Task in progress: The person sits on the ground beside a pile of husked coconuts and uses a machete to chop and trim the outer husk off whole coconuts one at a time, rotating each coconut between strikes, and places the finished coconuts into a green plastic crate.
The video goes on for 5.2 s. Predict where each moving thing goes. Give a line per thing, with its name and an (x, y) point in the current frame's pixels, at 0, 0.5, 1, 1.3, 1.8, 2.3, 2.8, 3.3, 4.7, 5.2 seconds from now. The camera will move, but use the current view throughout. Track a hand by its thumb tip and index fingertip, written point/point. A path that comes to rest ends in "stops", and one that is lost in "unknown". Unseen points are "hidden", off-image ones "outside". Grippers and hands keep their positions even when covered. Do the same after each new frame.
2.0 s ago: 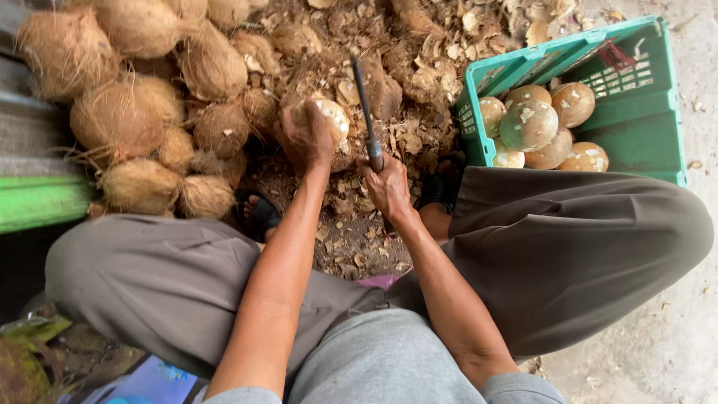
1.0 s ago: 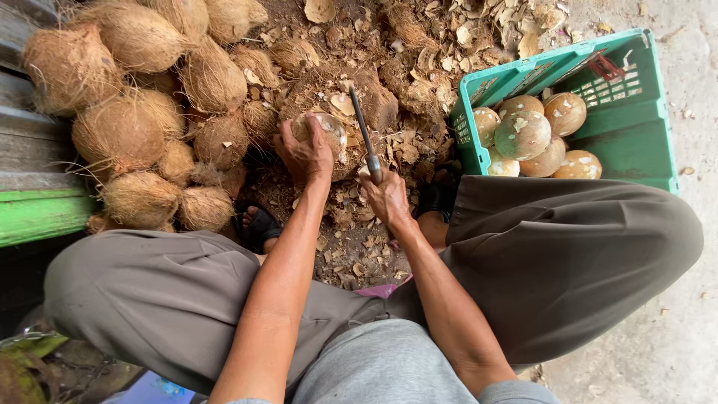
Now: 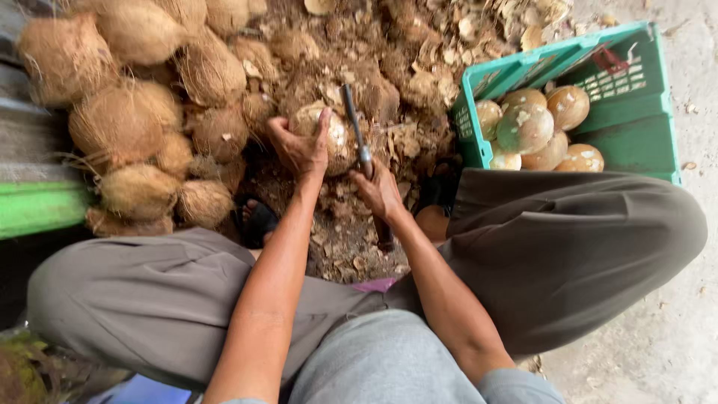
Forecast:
pale trimmed coconut: (319, 131) (308, 133) (296, 121) (323, 130) (320, 118) (326, 123) (325, 121) (326, 124) stops
wooden-handled machete: (363, 153) (379, 133) (425, 105) (375, 138) (390, 127) (391, 122) (375, 130) (363, 136) (380, 133) (369, 150)
left hand: (327, 109)/(291, 119) (306, 115)/(280, 118) (298, 116)/(278, 99) (348, 119)/(317, 94) (317, 90)/(310, 99) (311, 96)/(317, 104) (313, 91)/(315, 106) (326, 95)/(320, 103) (329, 102)/(326, 112) (326, 97)/(320, 103)
right hand: (350, 173)/(365, 175) (369, 153)/(377, 158) (407, 122)/(417, 123) (367, 161)/(376, 161) (374, 148)/(382, 154) (371, 151)/(376, 165) (358, 155)/(368, 171) (357, 156)/(366, 171) (357, 158)/(370, 174) (354, 166)/(365, 181)

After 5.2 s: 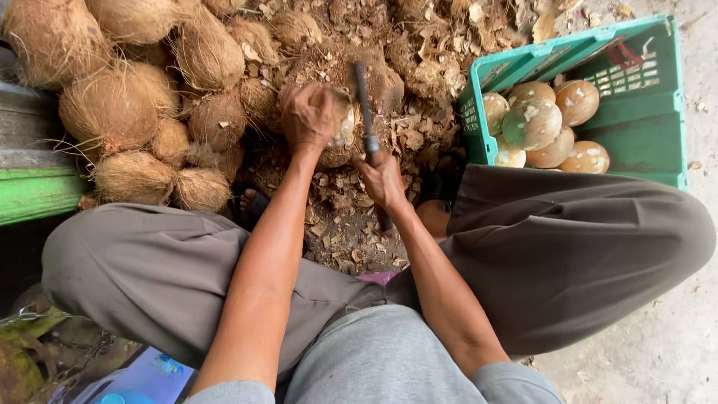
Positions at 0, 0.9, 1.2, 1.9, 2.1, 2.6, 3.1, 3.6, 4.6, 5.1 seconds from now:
wooden-handled machete: (370, 140) (368, 127) (360, 138) (369, 142) (374, 149) (379, 120) (381, 126) (362, 145) (361, 145) (371, 149)
left hand: (327, 84)/(321, 90) (307, 89)/(309, 99) (313, 88)/(307, 90) (326, 94)/(310, 92) (310, 98)/(307, 91) (306, 89)/(309, 105) (312, 95)/(311, 97) (315, 94)/(313, 98) (313, 104)/(306, 100) (316, 107)/(311, 102)
right hand: (354, 157)/(365, 172) (355, 151)/(371, 167) (356, 156)/(367, 174) (368, 163)/(375, 174) (372, 169)/(387, 179) (362, 149)/(378, 168) (358, 150)/(368, 167) (351, 163)/(361, 178) (353, 162)/(369, 179) (360, 166)/(368, 182)

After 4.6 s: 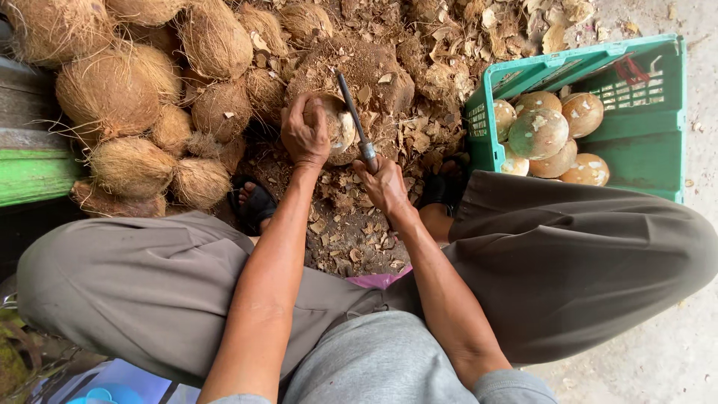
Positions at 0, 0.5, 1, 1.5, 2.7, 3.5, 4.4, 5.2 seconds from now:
wooden-handled machete: (365, 144) (374, 149) (375, 135) (383, 123) (380, 131) (373, 149) stops
left hand: (319, 99)/(311, 95) (322, 102)/(316, 97) (320, 95)/(309, 90) (324, 97)/(312, 90) (318, 98)/(304, 88) (335, 105)/(324, 98) (327, 104)/(315, 91) (320, 95)/(309, 87)
right hand: (356, 161)/(370, 179) (362, 165)/(369, 182) (363, 155)/(372, 172) (363, 152)/(373, 167) (360, 148)/(368, 162) (361, 164)/(365, 173) (361, 160)/(374, 172) (348, 167)/(356, 178)

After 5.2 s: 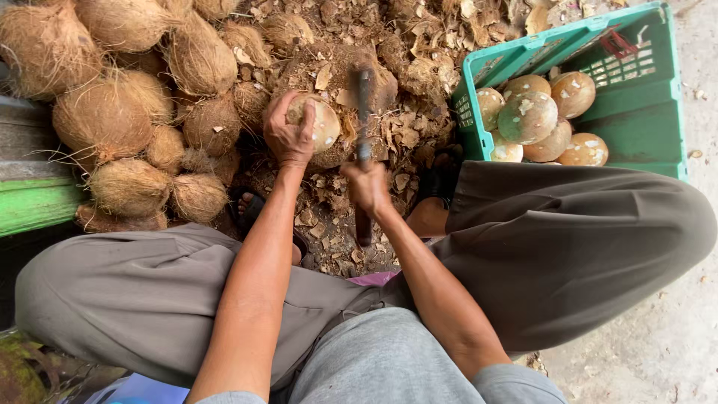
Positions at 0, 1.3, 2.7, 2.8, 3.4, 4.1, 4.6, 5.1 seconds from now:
pale trimmed coconut: (311, 123) (289, 128) (319, 124) (318, 127) (322, 127) (315, 127) stops
wooden-handled machete: (363, 149) (366, 130) (381, 119) (380, 128) (363, 146) (362, 142) (374, 121) (364, 141)
left hand: (309, 102)/(299, 95) (274, 109)/(265, 103) (306, 98)/(309, 100) (307, 96)/(307, 98) (312, 99)/(315, 101) (306, 99)/(307, 101) (300, 93)/(302, 94) (297, 93)/(300, 92)
right hand: (345, 170)/(353, 180) (358, 152)/(367, 159) (362, 152)/(365, 164) (358, 154)/(364, 169) (353, 160)/(362, 176) (354, 166)/(362, 178) (356, 147)/(367, 165) (353, 156)/(365, 167)

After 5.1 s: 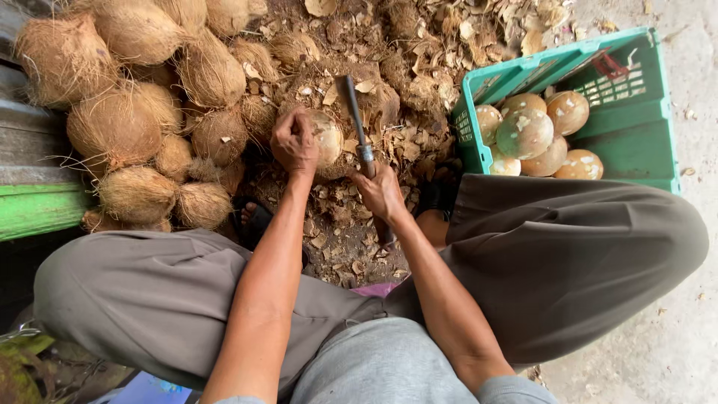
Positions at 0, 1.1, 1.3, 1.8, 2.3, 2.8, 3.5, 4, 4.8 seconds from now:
wooden-handled machete: (365, 151) (357, 156) (372, 146) (364, 159) (352, 159) (354, 156) (356, 161) (354, 156) (376, 137)
left hand: (301, 104)/(303, 104) (313, 108)/(306, 105) (317, 111)/(308, 106) (325, 110)/(297, 102) (314, 113)/(291, 110) (317, 118)/(297, 112) (314, 122)/(297, 111) (315, 118)/(296, 108) (315, 113)/(298, 118)
right hand: (354, 166)/(365, 177) (349, 178)/(360, 187) (358, 165)/(371, 173) (350, 178)/(361, 187) (347, 177)/(357, 187) (346, 175)/(351, 186) (350, 181)/(355, 188) (344, 179)/(349, 185) (359, 157)/(370, 170)

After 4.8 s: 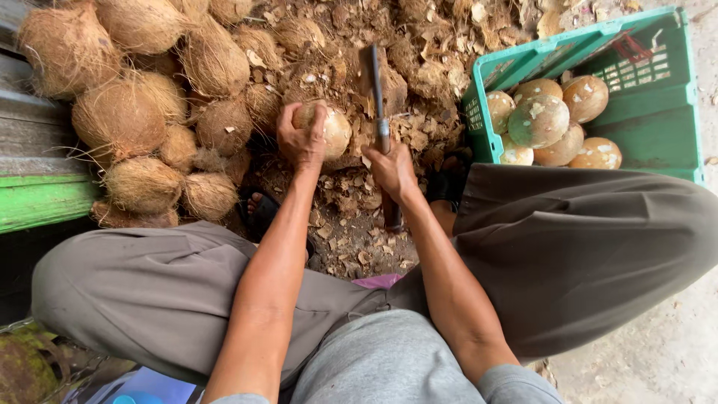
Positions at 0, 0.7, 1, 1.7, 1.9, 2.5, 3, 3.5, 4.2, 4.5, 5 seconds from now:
wooden-handled machete: (383, 128) (362, 143) (368, 153) (375, 149) (376, 131) (384, 122) (360, 148) (366, 156) (362, 154) (373, 147) (381, 131)
left hand: (320, 103)/(304, 108) (309, 101)/(302, 112) (297, 95)/(316, 104) (324, 102)/(297, 99) (302, 90)/(290, 99) (320, 105)/(301, 105) (308, 103)/(291, 99) (322, 111)/(306, 102) (315, 106)/(300, 101) (317, 107)/(306, 102) (307, 95)/(307, 102)
right hand: (366, 148)/(377, 161) (357, 161)/(368, 177) (358, 172)/(372, 181) (361, 167)/(377, 176) (359, 152)/(372, 167) (363, 152)/(373, 169) (351, 172)/(365, 176) (352, 171)/(359, 180) (350, 176)/(361, 185) (356, 175)/(366, 181) (361, 154)/(374, 175)

